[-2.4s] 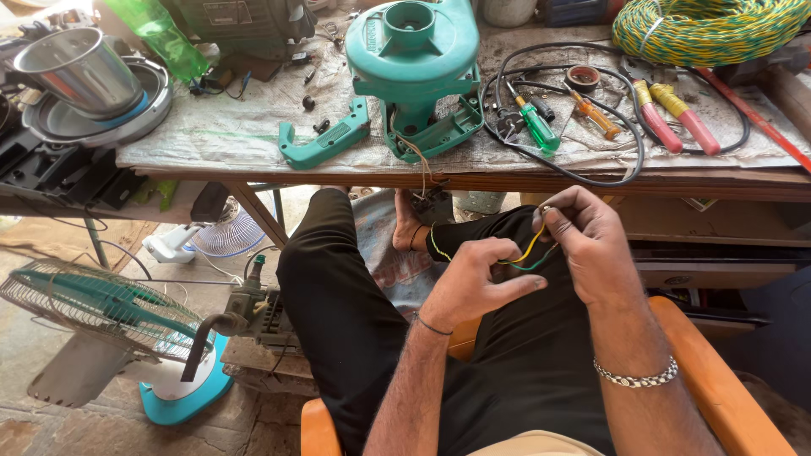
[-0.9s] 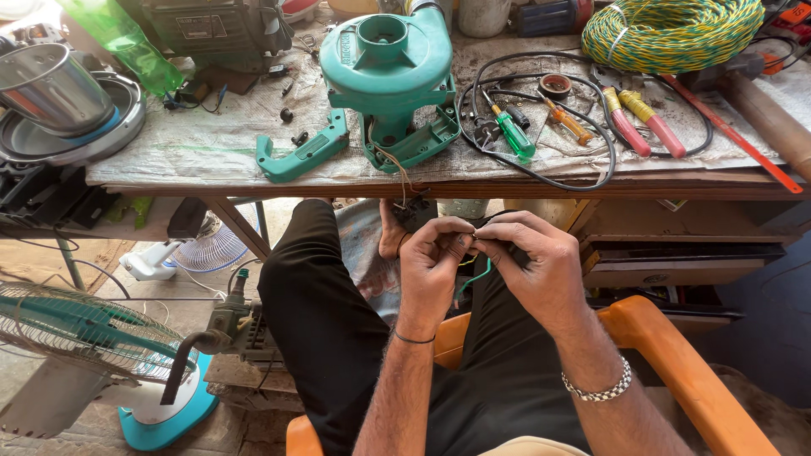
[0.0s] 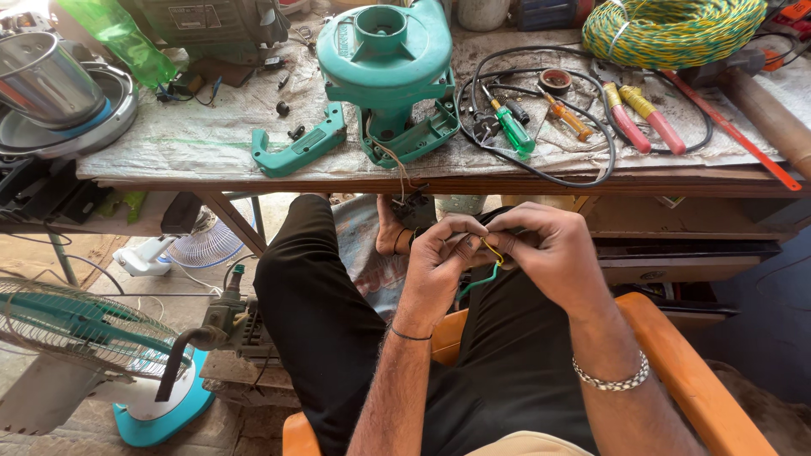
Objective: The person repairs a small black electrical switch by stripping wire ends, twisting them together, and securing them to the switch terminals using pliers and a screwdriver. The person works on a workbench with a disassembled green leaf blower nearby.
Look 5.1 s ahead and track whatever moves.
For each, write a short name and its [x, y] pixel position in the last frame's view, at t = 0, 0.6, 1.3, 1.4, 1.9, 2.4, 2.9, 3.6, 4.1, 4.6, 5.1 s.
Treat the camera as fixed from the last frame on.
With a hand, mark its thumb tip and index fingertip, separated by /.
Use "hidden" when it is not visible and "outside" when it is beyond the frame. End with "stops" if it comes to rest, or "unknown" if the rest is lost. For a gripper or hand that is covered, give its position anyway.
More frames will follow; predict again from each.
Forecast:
small switch with yellow and green wires: [489, 260] [466, 268] [461, 270] [460, 269] [476, 231] [480, 257] [495, 251] [499, 251] [500, 248] [500, 248] [485, 252]
left hand: [478, 238]/[485, 232] [472, 244]/[478, 240] [472, 252]/[479, 253] [473, 247]/[478, 248] [474, 230]/[474, 220] [470, 232]/[470, 227] [478, 240]/[477, 229] stops

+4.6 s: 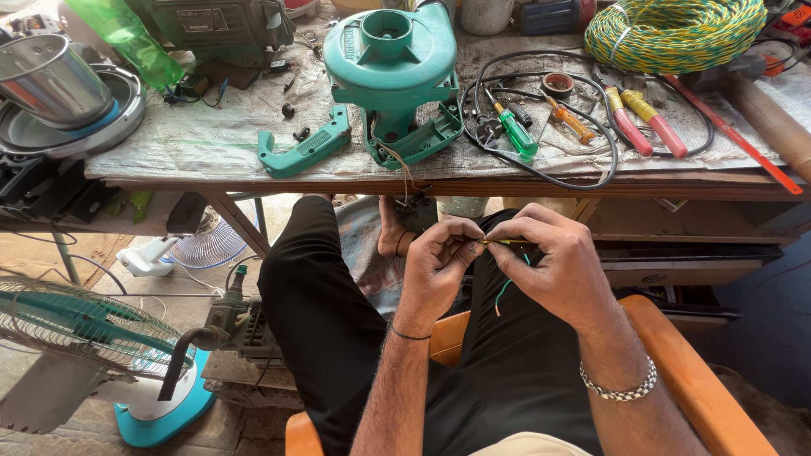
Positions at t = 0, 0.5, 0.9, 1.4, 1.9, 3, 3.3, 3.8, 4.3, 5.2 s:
small switch with yellow and green wires: [502, 250] [487, 253] [488, 253] [475, 252] [458, 262] [482, 241] [481, 239] [487, 250] [491, 247] [453, 246]
pliers with red and yellow handles: [632, 110] [632, 110] [632, 110] [632, 110] [632, 110] [632, 110] [632, 110] [632, 110] [632, 110] [620, 99]
left hand: [482, 246]/[482, 234] [480, 246]/[481, 235] [482, 248]/[479, 235] [466, 235]/[467, 232] [420, 216]/[427, 216] [470, 235]/[488, 227] [467, 238]/[483, 227] [473, 242]/[491, 234] [486, 239]/[493, 234] [443, 218]/[450, 229]
right hand: [491, 250]/[492, 235] [489, 245]/[495, 235] [491, 249]/[494, 242] [480, 259]/[481, 249] [471, 268]/[475, 260] [582, 173]/[576, 183] [512, 234]/[524, 188] [532, 219]/[548, 190] [521, 236]/[540, 200] [605, 117]/[633, 109]

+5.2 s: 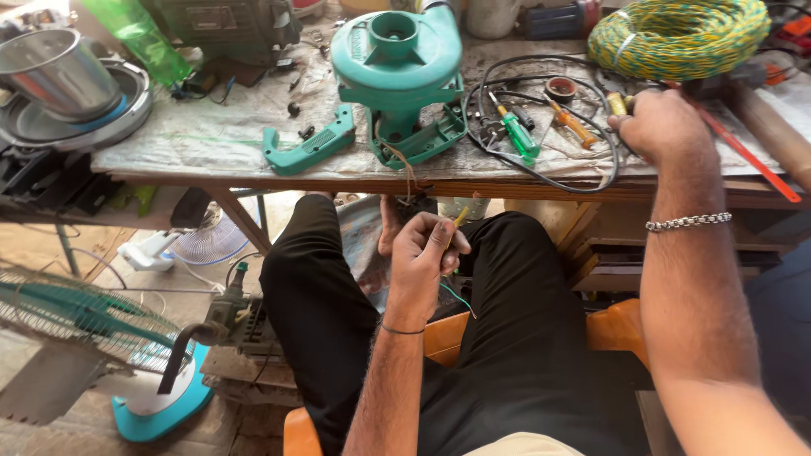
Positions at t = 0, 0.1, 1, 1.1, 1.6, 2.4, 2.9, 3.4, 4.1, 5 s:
small switch with yellow and green wires: [454, 247] [456, 247] [436, 239] [430, 240] [445, 242] [449, 243] [452, 233] [449, 259] [445, 271] [451, 239]
pliers with red and yellow handles: [622, 105] [621, 107] [572, 191] [528, 223] [488, 243] [495, 246] [490, 246] [498, 259] [476, 275] [491, 256]
left hand: [444, 219]/[451, 230] [449, 222]/[450, 229] [420, 215]/[415, 226] [411, 214]/[409, 223] [439, 220]/[433, 222] [434, 231]/[445, 209] [458, 225]/[459, 230] [454, 244]/[468, 247] [439, 239]/[452, 244] [484, 235]/[437, 267]
right hand: [607, 122]/[635, 115] [615, 123]/[633, 128] [592, 227]/[575, 201] [530, 272]/[521, 235] [486, 281]/[494, 248] [495, 290]/[498, 272] [492, 293]/[495, 272] [503, 296]/[507, 268] [495, 308]/[472, 282] [492, 291]/[489, 280]

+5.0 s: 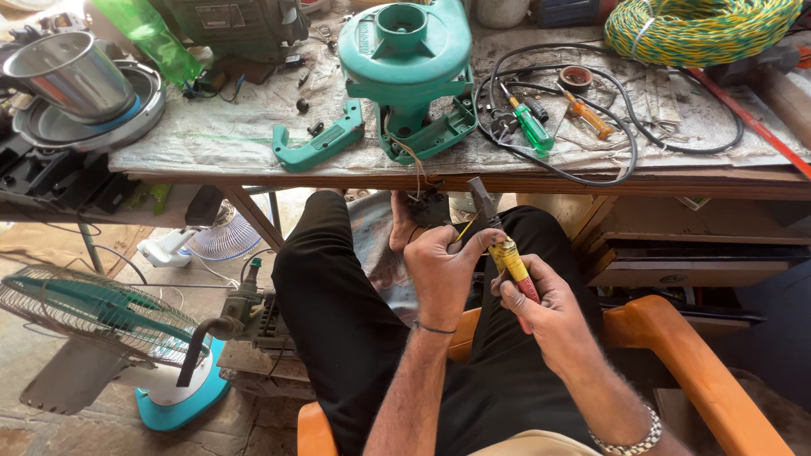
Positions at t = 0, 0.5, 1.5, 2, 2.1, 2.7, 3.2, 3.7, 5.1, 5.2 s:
small switch with yellow and green wires: [463, 234] [470, 232] [458, 239] [464, 251] [458, 237] [453, 260] [466, 259] [489, 245] [499, 262] [499, 262]
pliers with red and yellow handles: [504, 252] [501, 249] [503, 260] [494, 287] [486, 286] [651, 131] [650, 118] stops
left hand: [497, 231]/[449, 262] [500, 225]/[460, 261] [452, 226]/[451, 254] [455, 233]/[460, 270] [452, 230]/[461, 271] [418, 226]/[427, 253] [460, 242]/[465, 254] [471, 238]/[485, 216] [502, 252]/[471, 189] [502, 251]/[473, 193]
right hand: [505, 287]/[502, 276] [499, 279]/[495, 274] [511, 301]/[498, 287] [483, 313]/[482, 304] [474, 310]/[475, 307] [610, 175]/[658, 133] [538, 199]/[528, 162] [514, 233]/[513, 221] [518, 249]/[520, 236] [519, 248]/[520, 235]

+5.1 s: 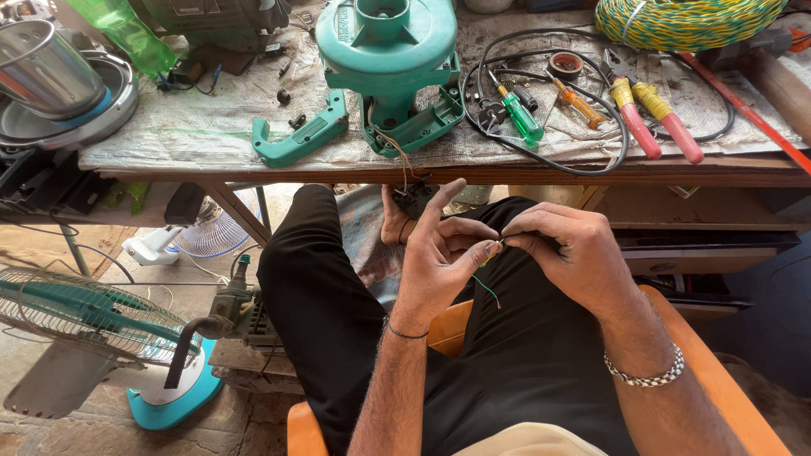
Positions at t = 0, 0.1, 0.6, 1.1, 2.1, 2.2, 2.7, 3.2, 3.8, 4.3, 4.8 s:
small switch with yellow and green wires: [489, 255] [489, 255] [487, 250] [485, 233] [495, 231] [499, 229] [498, 230] [500, 238] [489, 258] [497, 259] [506, 246]
left hand: [492, 245]/[460, 181] [492, 244]/[462, 185] [484, 232]/[477, 204] [480, 229]/[479, 214] [499, 229]/[503, 217] [500, 230]/[504, 218] [499, 235]/[501, 222] [499, 240]/[499, 232] [493, 229]/[502, 224] [483, 229]/[489, 218] [499, 241]/[504, 224]
right hand: [508, 241]/[510, 228] [509, 241]/[510, 227] [501, 235]/[505, 223] [488, 238]/[494, 225] [508, 238]/[503, 225] [507, 238]/[505, 225] [503, 240]/[504, 225] [510, 245]/[512, 232] [510, 233]/[512, 220] [498, 239]/[501, 225] [518, 238]/[513, 229]

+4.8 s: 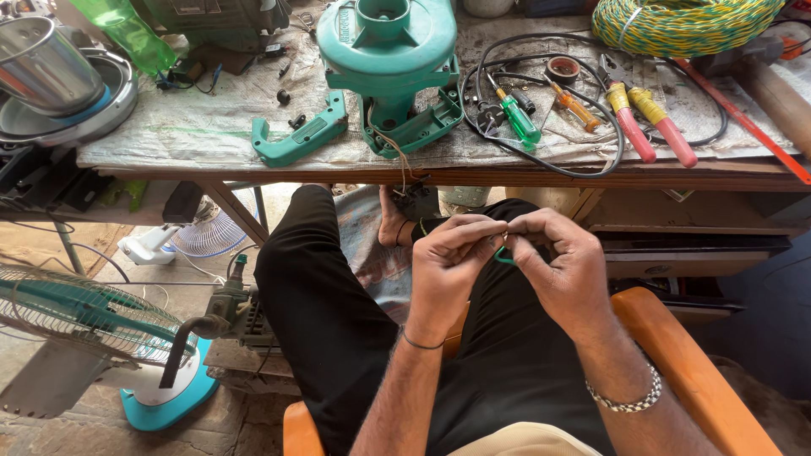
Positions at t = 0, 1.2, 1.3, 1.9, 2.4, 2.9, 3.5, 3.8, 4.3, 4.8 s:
small switch with yellow and green wires: [503, 247] [497, 245] [497, 243] [514, 253] [512, 250] [505, 259] [516, 265] [513, 267] [492, 270] [500, 264]
left hand: [497, 242]/[502, 226] [494, 252]/[492, 236] [495, 251]/[491, 238] [505, 258]/[500, 248] [513, 264]/[513, 256] [504, 257]/[505, 244] [512, 260]/[517, 254] [520, 271]/[516, 261] [516, 258]/[516, 251] [507, 249]/[516, 235]
right hand: [515, 239]/[510, 231] [504, 249]/[505, 239] [503, 254]/[503, 242] [519, 259]/[520, 245] [528, 270]/[523, 259] [514, 275]/[516, 249] [530, 262]/[526, 256] [530, 259]/[530, 255] [532, 256]/[526, 251] [515, 251]/[523, 241]

